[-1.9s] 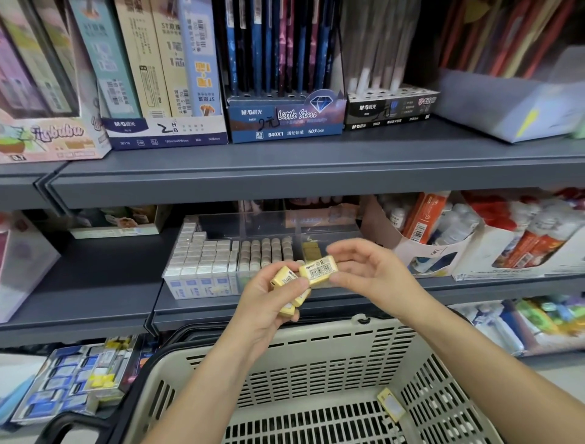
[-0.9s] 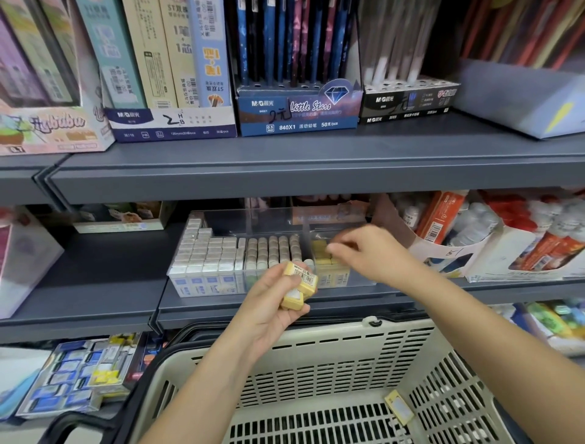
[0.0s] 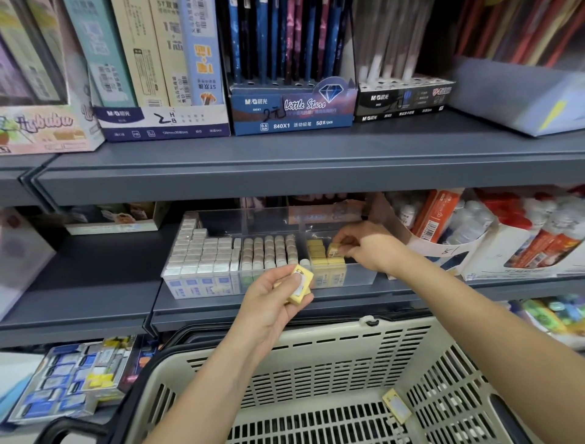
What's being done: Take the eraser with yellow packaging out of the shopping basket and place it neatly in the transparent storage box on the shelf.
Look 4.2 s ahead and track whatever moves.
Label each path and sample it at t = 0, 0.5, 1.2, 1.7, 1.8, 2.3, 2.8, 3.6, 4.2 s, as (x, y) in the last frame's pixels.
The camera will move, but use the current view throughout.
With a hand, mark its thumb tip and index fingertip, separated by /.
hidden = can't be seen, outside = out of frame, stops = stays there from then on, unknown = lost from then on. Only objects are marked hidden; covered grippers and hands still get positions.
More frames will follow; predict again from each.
yellow eraser: (300, 283) (306, 284) (321, 286) (348, 225) (342, 235) (332, 250) (333, 252) (334, 254) hidden
yellow eraser: hidden hidden (292, 288) (289, 288) (292, 286) (289, 280) (304, 276) (338, 232) (331, 243)
left hand: (299, 278)/(298, 267) (299, 278)/(307, 271) (311, 289)/(311, 271) (292, 290)/(291, 270) (295, 286)/(292, 270) (292, 282)/(292, 258) (297, 278)/(302, 266) (281, 280)/(281, 270) (284, 285)/(289, 277)
right hand: (337, 246)/(331, 242) (318, 250)/(319, 259) (329, 287)/(325, 272) (357, 224)/(346, 214) (350, 229)/(339, 221) (333, 241)/(324, 239) (307, 274)/(302, 270) (343, 230)/(339, 223) (344, 240)/(338, 235)

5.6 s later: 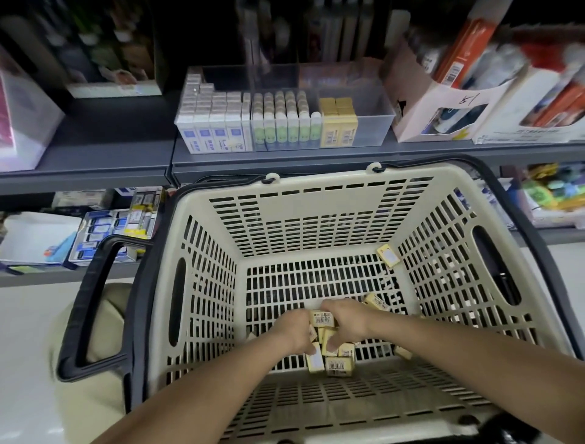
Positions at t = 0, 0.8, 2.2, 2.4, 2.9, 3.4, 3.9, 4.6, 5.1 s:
yellow eraser: hidden hidden (379, 97) (366, 119) (363, 133) stops
yellow eraser: hidden hidden (338, 170) (334, 176) (328, 166) (359, 114) (363, 119) (367, 107) (367, 107)
yellow eraser: hidden hidden (339, 133) (333, 141) (324, 132) (326, 138) (321, 139) (327, 131) (344, 128)
yellow eraser: hidden hidden (307, 137) (302, 144) (295, 138) (292, 133) stops
left hand: (313, 351)/(311, 328) (309, 274)/(309, 269) (348, 156)/(349, 137) (344, 160)/(343, 143) (336, 147)/(334, 133) (331, 125)/(327, 124) (324, 125)/(323, 121) (317, 110)/(330, 120) (332, 135)/(324, 119)
right hand: (327, 350)/(317, 310) (318, 284)/(317, 266) (388, 88)/(383, 84) (372, 105)/(360, 105) (362, 99)/(351, 105) (367, 110)/(371, 97) (367, 107)/(359, 110) (320, 150)/(331, 134) (349, 126)/(343, 115)

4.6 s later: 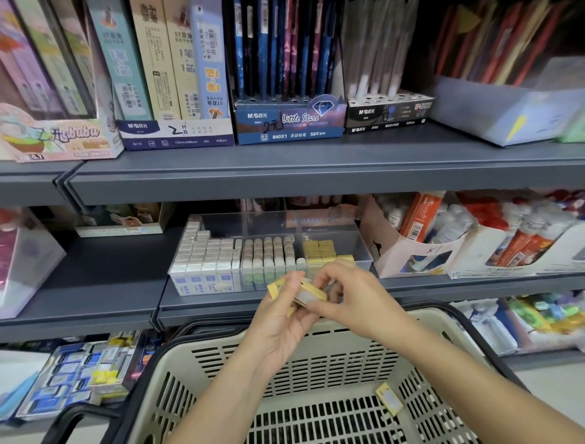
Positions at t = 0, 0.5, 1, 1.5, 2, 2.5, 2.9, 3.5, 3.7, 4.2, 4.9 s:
yellow eraser: (309, 294) (325, 289) (349, 236) (342, 251) (344, 253) hidden hidden hidden hidden hidden hidden
yellow eraser: (301, 286) (299, 287) (299, 287) (300, 283) (311, 278) (321, 279) (343, 242) (340, 245) (339, 246) (339, 246) hidden
yellow eraser: (277, 289) (273, 289) (270, 286) (269, 284) (276, 285) (278, 284) (285, 289) (291, 281) (297, 286) (302, 286) (346, 239)
left hand: (300, 272)/(312, 276) (315, 293)/(307, 275) (298, 280)/(302, 277) (295, 279)/(300, 278) (300, 276)/(311, 270) (306, 277)/(313, 274) (295, 286)/(293, 285) (294, 288)/(295, 270) (302, 292)/(304, 275) (298, 292)/(296, 279) (294, 296)/(298, 288)
right hand: (304, 306)/(313, 292) (330, 281)/(324, 271) (361, 234)/(346, 227) (345, 244)/(335, 243) (317, 281)/(314, 281) (334, 266)/(328, 261) (353, 235)/(341, 234) (302, 248)/(312, 266) (289, 270)/(304, 282) (310, 286)/(308, 277) (346, 237)/(343, 234)

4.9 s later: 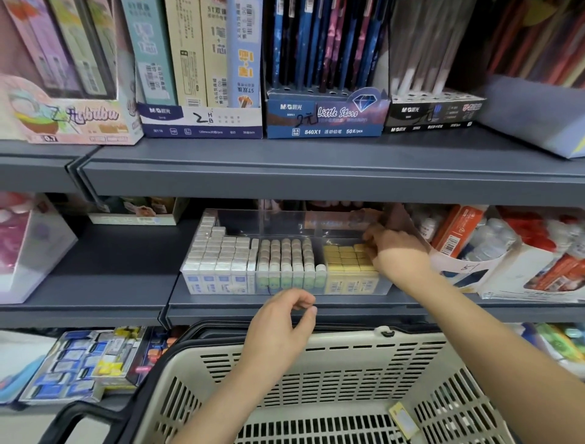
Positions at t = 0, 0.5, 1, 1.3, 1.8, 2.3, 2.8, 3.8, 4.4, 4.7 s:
yellow eraser: hidden hidden hidden hidden hidden hidden hidden (363, 346) (360, 244) (335, 225)
yellow eraser: hidden hidden hidden hidden hidden hidden hidden (333, 352) (310, 282) (292, 278)
yellow eraser: hidden hidden hidden hidden hidden hidden hidden (312, 386) (299, 315) (282, 310)
left hand: (313, 306)/(318, 298) (307, 336)/(312, 325) outside outside outside outside (333, 430)/outside (350, 359)/(348, 341) (321, 284)/(320, 274) (303, 277)/(304, 269)
right hand: (369, 245)/(366, 241) (368, 274)/(360, 271) outside outside outside outside outside/(319, 428) (365, 337)/(361, 331) (359, 241)/(357, 224) (338, 217)/(337, 210)

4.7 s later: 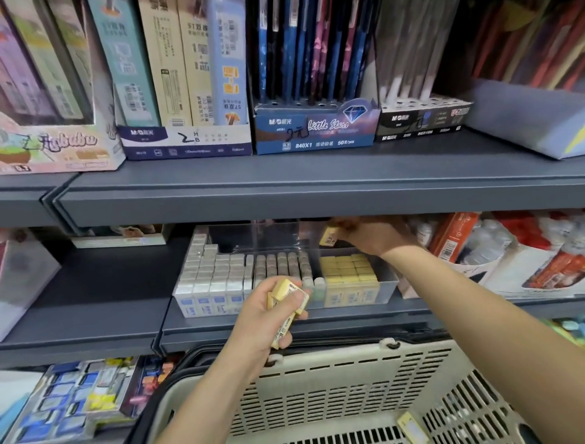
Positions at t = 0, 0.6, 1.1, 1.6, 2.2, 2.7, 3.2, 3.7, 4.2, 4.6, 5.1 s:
yellow eraser: (330, 235) hidden hidden hidden (326, 253) hidden hidden hidden hidden hidden hidden
yellow eraser: (291, 295) (292, 295) (316, 279) (316, 290) (338, 229) (326, 248) hidden hidden hidden hidden hidden
yellow eraser: (282, 330) (281, 329) (283, 331) (287, 333) (288, 318) (291, 304) (300, 290) (328, 233) hidden hidden hidden
yellow eraser: hidden hidden (273, 302) (280, 302) (276, 294) (268, 294) (277, 311) (281, 287) (292, 288) (327, 256) (323, 239)
left hand: (301, 293)/(302, 284) (289, 297)/(292, 287) (297, 289)/(303, 284) (308, 305)/(309, 287) (294, 307)/(296, 285) (286, 283)/(293, 278) (279, 275)/(291, 285) (287, 286)/(289, 271) (289, 294)/(289, 272) (281, 291)/(286, 281) (283, 295)/(283, 282)
right hand: (333, 227)/(331, 220) (313, 241)/(312, 246) (318, 289)/(316, 282) (326, 290)/(317, 267) (342, 225)/(342, 223) (320, 231)/(319, 233) (304, 284)/(304, 282) (333, 228)/(326, 222) (302, 249)/(298, 249) (332, 248)/(326, 241) (330, 228)/(319, 228)

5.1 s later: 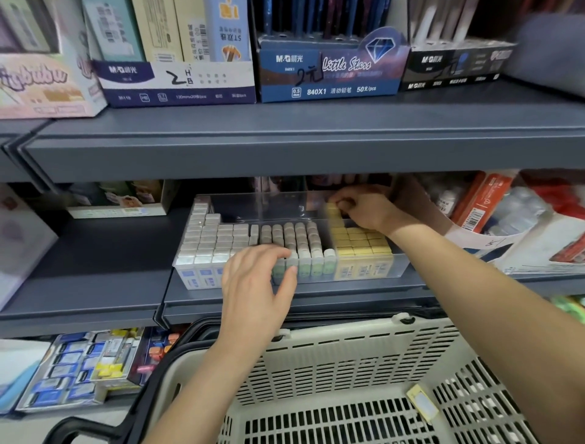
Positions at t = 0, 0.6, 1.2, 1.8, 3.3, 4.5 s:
yellow eraser: (422, 403) (422, 403) (422, 403) (422, 403) (335, 437) hidden
left hand: (291, 266)/(291, 253) (366, 364)/(376, 347) outside outside (344, 418)/(349, 438) (340, 431)/(338, 425)
right hand: (341, 197)/(329, 198) (386, 317)/(373, 312) outside outside outside/(342, 437) outside

